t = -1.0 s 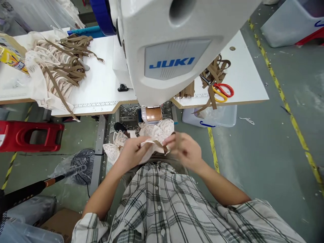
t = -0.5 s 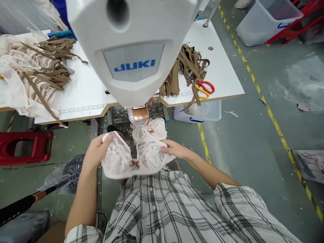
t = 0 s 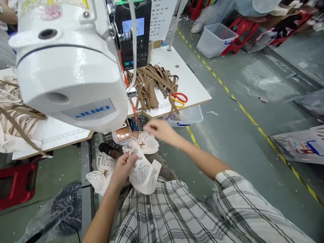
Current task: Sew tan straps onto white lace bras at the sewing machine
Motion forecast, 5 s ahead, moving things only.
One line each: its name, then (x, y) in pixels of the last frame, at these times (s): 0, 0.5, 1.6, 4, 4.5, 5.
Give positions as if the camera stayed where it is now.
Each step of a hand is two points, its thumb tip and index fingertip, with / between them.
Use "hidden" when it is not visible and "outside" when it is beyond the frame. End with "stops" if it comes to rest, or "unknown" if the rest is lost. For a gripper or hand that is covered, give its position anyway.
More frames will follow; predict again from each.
white lace bra: (142, 173) (142, 172) (141, 189) (127, 156) (129, 155) (130, 154)
left hand: (138, 156)/(138, 162) (133, 155)/(130, 165) (141, 164)/(135, 175) (121, 139)/(125, 135) stops
right hand: (142, 127)/(147, 131) (141, 85)/(141, 90) (140, 134)/(138, 139) unknown

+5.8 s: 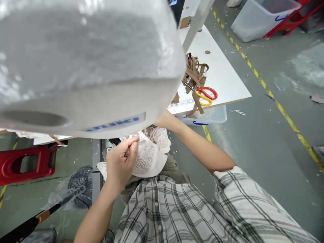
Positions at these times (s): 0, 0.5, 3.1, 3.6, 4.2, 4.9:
white lace bra: (147, 158) (144, 152) (152, 145) (149, 147) (145, 148) (167, 159)
left hand: (134, 144)/(138, 139) (127, 144)/(130, 138) (142, 148)/(138, 135) (136, 142)/(128, 134) (136, 143)/(125, 135) (139, 157)/(143, 152)
right hand: (139, 116)/(139, 117) (136, 115)/(135, 116) (141, 113)/(139, 114) (146, 121)/(148, 118) (143, 137)/(150, 130) (158, 147)/(153, 142)

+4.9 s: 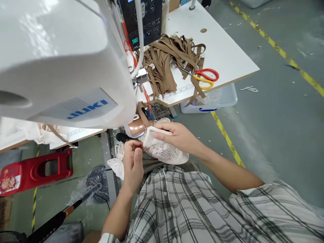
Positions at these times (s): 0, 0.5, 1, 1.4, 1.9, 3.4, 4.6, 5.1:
white lace bra: (163, 146) (164, 142) (159, 148) (166, 164) (151, 140) hidden hidden hidden
white lace bra: hidden hidden hidden hidden hidden (176, 169) (163, 159) (150, 148)
tan strap: (143, 117) (143, 142) (138, 164) hidden hidden hidden hidden hidden
tan strap: hidden hidden hidden hidden hidden hidden (164, 135) (148, 116)
left hand: (136, 147)/(140, 143) (133, 157)/(140, 173) (131, 170)/(138, 184) (167, 177)/(155, 151) (132, 148)/(133, 139) (157, 144)/(161, 146) (164, 149)/(164, 153) (142, 141)/(147, 133)
right hand: (153, 136)/(149, 132) (173, 140)/(167, 143) (165, 150)/(162, 150) (169, 143)/(159, 132) unknown

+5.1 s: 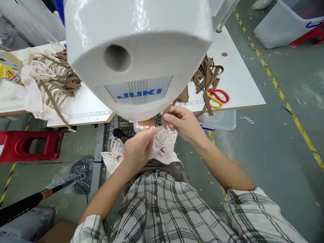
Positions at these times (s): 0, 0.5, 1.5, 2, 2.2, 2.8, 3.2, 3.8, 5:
white lace bra: (159, 147) (145, 146) (145, 146) (146, 146) (147, 146) (150, 144) (148, 141) (148, 139) (144, 137)
tan strap: (166, 116) hidden hidden hidden hidden hidden (157, 113) (155, 114) hidden
left hand: (153, 138)/(159, 132) (139, 136)/(141, 125) (145, 127)/(149, 125) (146, 126)/(149, 126) (145, 126)/(149, 125) (146, 129)/(149, 128) (142, 130)/(145, 128) (139, 130)/(141, 127) (139, 126)/(143, 125)
right hand: (163, 117)/(163, 118) (144, 107)/(151, 110) unknown

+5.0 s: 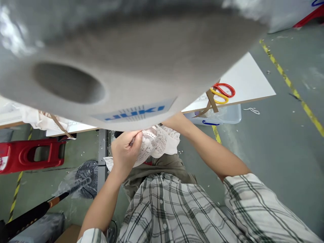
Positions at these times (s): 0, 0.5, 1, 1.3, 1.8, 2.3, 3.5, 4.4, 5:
white lace bra: (145, 145) (146, 144) (148, 143) (150, 143) (150, 143) (151, 143) (133, 162) (160, 154) (174, 181)
tan strap: hidden hidden hidden (157, 117) (155, 111) (152, 110) hidden (144, 154) hidden
left hand: (139, 133)/(144, 131) (139, 133)/(144, 133) (140, 133)/(143, 130) (140, 133)/(144, 129) (140, 133)/(142, 129) (139, 132)/(141, 127) (126, 157)/(124, 166) (127, 144)/(124, 144) (166, 161)/(162, 163)

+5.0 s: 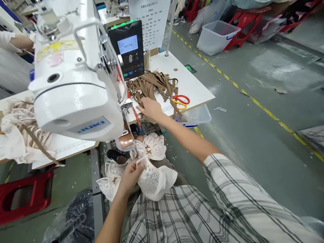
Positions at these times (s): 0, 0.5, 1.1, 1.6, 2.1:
white lace bra: (153, 180) (140, 180) (141, 180) (140, 184) (140, 174)
tan strap: hidden (149, 107) (141, 138) (138, 148) (135, 160)
left hand: (144, 163)/(144, 167) (130, 161)/(133, 167) (136, 164)/(136, 158) (139, 169)/(137, 181) (138, 170)/(137, 180)
right hand: (138, 108)/(143, 107) (147, 104)/(147, 107) (140, 148)/(139, 149) (138, 160)/(138, 163) (132, 167)/(133, 173)

